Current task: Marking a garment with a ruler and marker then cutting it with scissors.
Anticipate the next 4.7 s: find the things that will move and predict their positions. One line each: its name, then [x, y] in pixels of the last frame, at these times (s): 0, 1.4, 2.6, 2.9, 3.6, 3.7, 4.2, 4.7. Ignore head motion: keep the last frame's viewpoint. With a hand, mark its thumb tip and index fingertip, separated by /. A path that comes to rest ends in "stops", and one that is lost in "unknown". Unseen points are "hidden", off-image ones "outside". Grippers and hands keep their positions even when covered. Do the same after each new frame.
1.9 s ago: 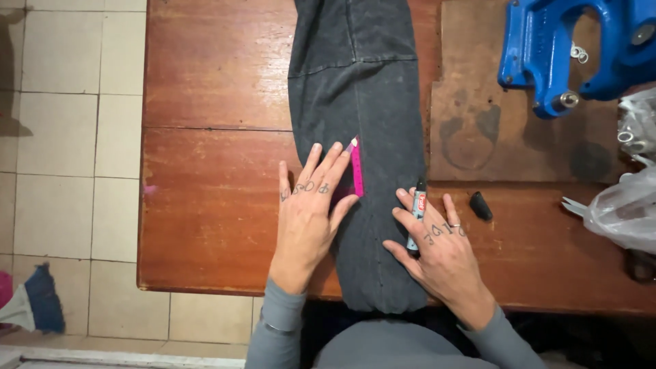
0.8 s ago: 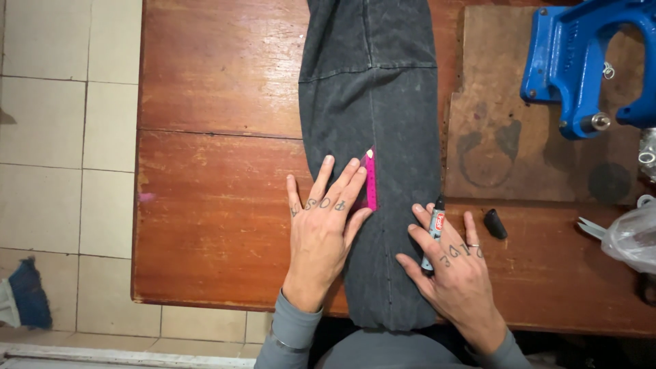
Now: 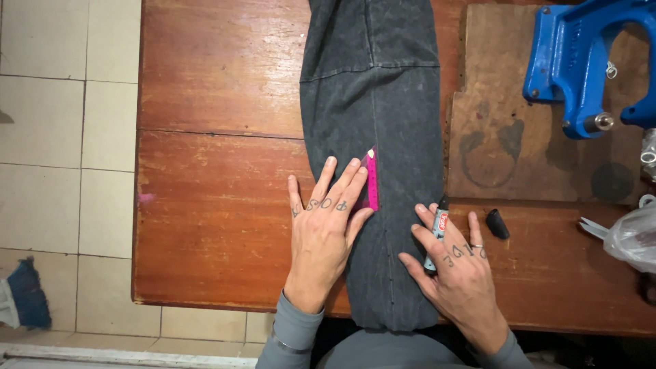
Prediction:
pink triangle ruler: [369, 189] [371, 192] [373, 190] [373, 190] [374, 190] [375, 190] [377, 174] [374, 172]
black marker pen: [438, 233] [437, 232] [426, 197] [423, 196] [421, 193] [422, 192] [439, 187] [441, 190]
left hand: [370, 211]/[365, 169] [373, 214]/[367, 172] [376, 215]/[368, 172] [376, 215]/[368, 171] [377, 214]/[368, 170] [377, 214]/[368, 170] [378, 200]/[375, 154] [373, 194]/[372, 148]
right hand: [403, 258]/[415, 227] [404, 257]/[416, 226] [423, 186]/[430, 186] [420, 184]/[427, 186] [416, 183]/[424, 183] [423, 183]/[430, 184] [444, 177]/[445, 179] [444, 179]/[444, 181]

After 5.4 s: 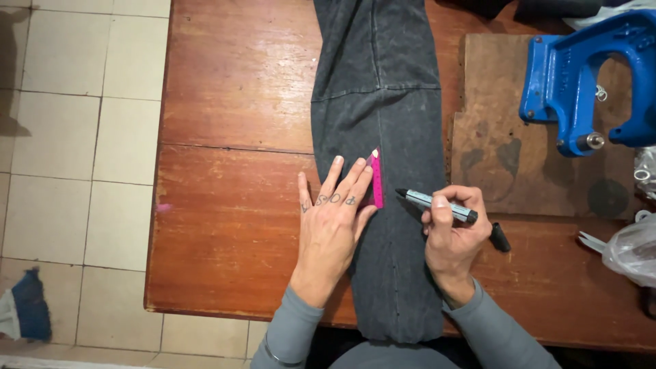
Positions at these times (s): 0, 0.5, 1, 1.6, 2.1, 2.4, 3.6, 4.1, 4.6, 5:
pink triangle ruler: [374, 187] [372, 183] [374, 183] [373, 182] [369, 178] [365, 173] [364, 172] [368, 170] [376, 194] [384, 230]
black marker pen: [436, 204] [435, 206] [435, 206] [435, 203] [423, 179] [419, 184] [412, 183] [430, 173] [413, 230] [433, 266]
left hand: [374, 209]/[370, 167] [373, 205]/[370, 163] [373, 204]/[369, 161] [374, 203]/[370, 161] [371, 203]/[366, 159] [370, 200]/[363, 157] [370, 200]/[363, 157] [372, 199]/[365, 155] [374, 216]/[371, 174] [380, 247]/[375, 204]
right hand: [439, 194]/[440, 196] [438, 195]/[440, 197] [438, 195]/[440, 197] [439, 192]/[439, 194] [420, 170]/[427, 170] [418, 176]/[424, 174] [409, 174]/[416, 174] [416, 191]/[423, 174] [388, 262]/[397, 224] [398, 294]/[418, 258]

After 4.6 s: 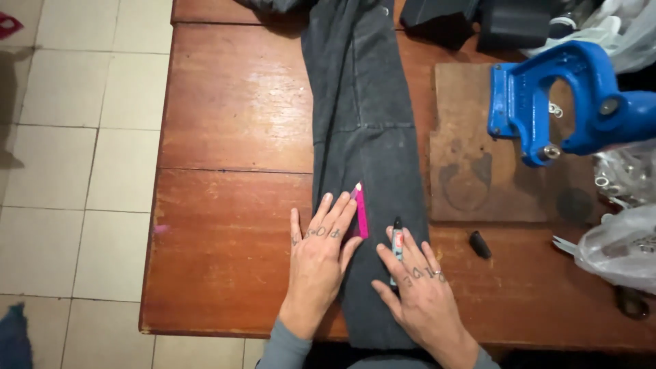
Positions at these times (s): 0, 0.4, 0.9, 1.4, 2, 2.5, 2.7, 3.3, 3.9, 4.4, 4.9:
pink triangle ruler: [359, 218] [367, 251] [355, 278] [355, 278] [355, 278] [355, 278] [355, 278] [350, 255] [338, 192] [343, 208] [338, 205]
black marker pen: [397, 251] [416, 284] [444, 147] [438, 108] [405, 213] [378, 158] [392, 152] [398, 229] stops
dark gray garment: [367, 159] [367, 159] [367, 159] [354, 156] [361, 171] [355, 164] stops
left hand: [359, 239]/[354, 200] [367, 269]/[359, 228] [339, 151]/[305, 131] [298, 145]/[292, 138] [346, 208]/[352, 173] [354, 224]/[353, 179] [349, 231]/[350, 179] [353, 281]/[349, 239] [339, 202]/[333, 175] [343, 235]/[350, 211] [349, 231]/[344, 204]
right hand: [376, 283]/[382, 246] [387, 313]/[401, 277] [442, 182]/[434, 153] [408, 133]/[419, 111] [381, 241]/[393, 213] [371, 186]/[368, 160] [371, 190]/[376, 164] [369, 267]/[385, 234] [374, 259]/[389, 231] stops

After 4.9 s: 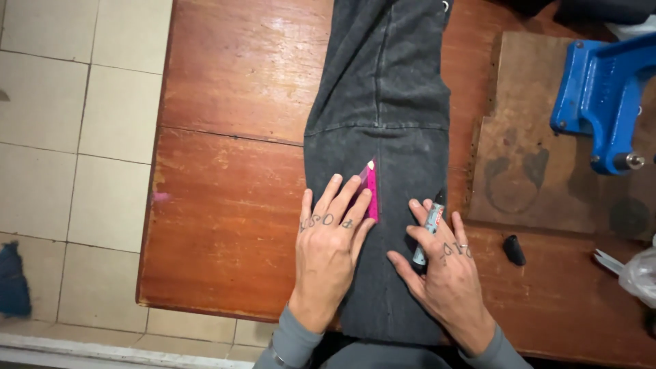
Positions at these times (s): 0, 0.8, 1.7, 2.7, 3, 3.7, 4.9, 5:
pink triangle ruler: [370, 199] [372, 198] [368, 200] [368, 202] [368, 202] [366, 203] [370, 191] [370, 183]
black marker pen: [429, 229] [431, 229] [443, 187] [428, 189] [430, 189] [426, 192] [445, 183] [443, 182]
left hand: [371, 221]/[369, 191] [372, 222]/[368, 189] [372, 223]/[368, 189] [372, 223]/[368, 189] [373, 224]/[369, 189] [372, 224]/[368, 189] [373, 211]/[368, 178] [373, 204]/[368, 171]
right hand: [392, 254]/[412, 229] [392, 256]/[413, 230] [448, 179]/[441, 175] [422, 184]/[422, 176] [424, 184]/[423, 176] [421, 186]/[421, 181] [452, 174]/[444, 173] [450, 173]/[441, 173]

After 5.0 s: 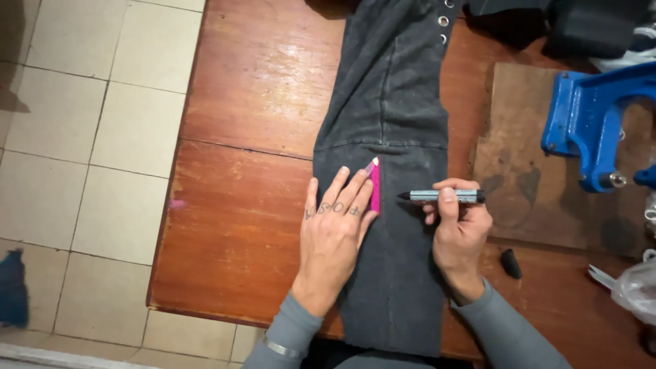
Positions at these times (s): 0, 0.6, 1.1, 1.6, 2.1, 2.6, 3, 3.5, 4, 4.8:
pink triangle ruler: [373, 193] [375, 185] [376, 183] [375, 183] [375, 184] [375, 187] [375, 186] [376, 184] [377, 177] [361, 168]
black marker pen: [441, 196] [438, 196] [440, 197] [439, 197] [438, 197] [424, 189] [421, 189] [445, 195] [430, 120] [413, 206]
left hand: [375, 214]/[370, 183] [374, 208]/[373, 174] [375, 206]/[374, 171] [374, 205]/[372, 170] [373, 205]/[371, 171] [373, 207]/[371, 172] [374, 207]/[372, 172] [375, 207]/[372, 172] [378, 159]/[384, 131] [358, 203]/[357, 162]
right hand: [447, 188]/[439, 187] [443, 188]/[435, 187] [444, 189]/[437, 187] [444, 190]/[437, 187] [440, 190]/[435, 185] [419, 190]/[420, 179] [415, 189]/[417, 177] [419, 206]/[422, 182] [429, 148]/[411, 119] [389, 231]/[394, 210]

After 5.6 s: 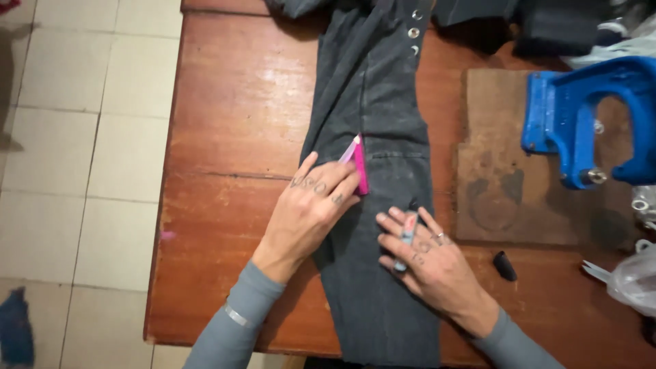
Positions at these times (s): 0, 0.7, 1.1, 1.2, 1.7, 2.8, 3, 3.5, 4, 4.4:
pink triangle ruler: [357, 169] [357, 166] [357, 167] [357, 167] [355, 169] [353, 169] [353, 169] [356, 171] [275, 189] [247, 254]
black marker pen: [407, 235] [406, 211] [406, 212] [406, 211] [398, 162] [405, 171] [403, 170] [440, 165] [589, 297] [578, 345]
left hand: [355, 205]/[361, 176] [342, 200]/[357, 182] [342, 202]/[358, 183] [342, 202]/[358, 184] [343, 202]/[358, 183] [344, 203]/[358, 183] [344, 203]/[358, 183] [345, 204]/[359, 187] [285, 214]/[279, 194] [375, 314]/[379, 298]
right hand: [385, 260]/[383, 239] [395, 230]/[383, 218] [393, 231]/[382, 218] [392, 232]/[382, 218] [398, 193]/[379, 172] [398, 167]/[398, 161] [396, 167]/[398, 161] [437, 165]/[432, 158] [587, 293]/[580, 278] [584, 359]/[593, 342]

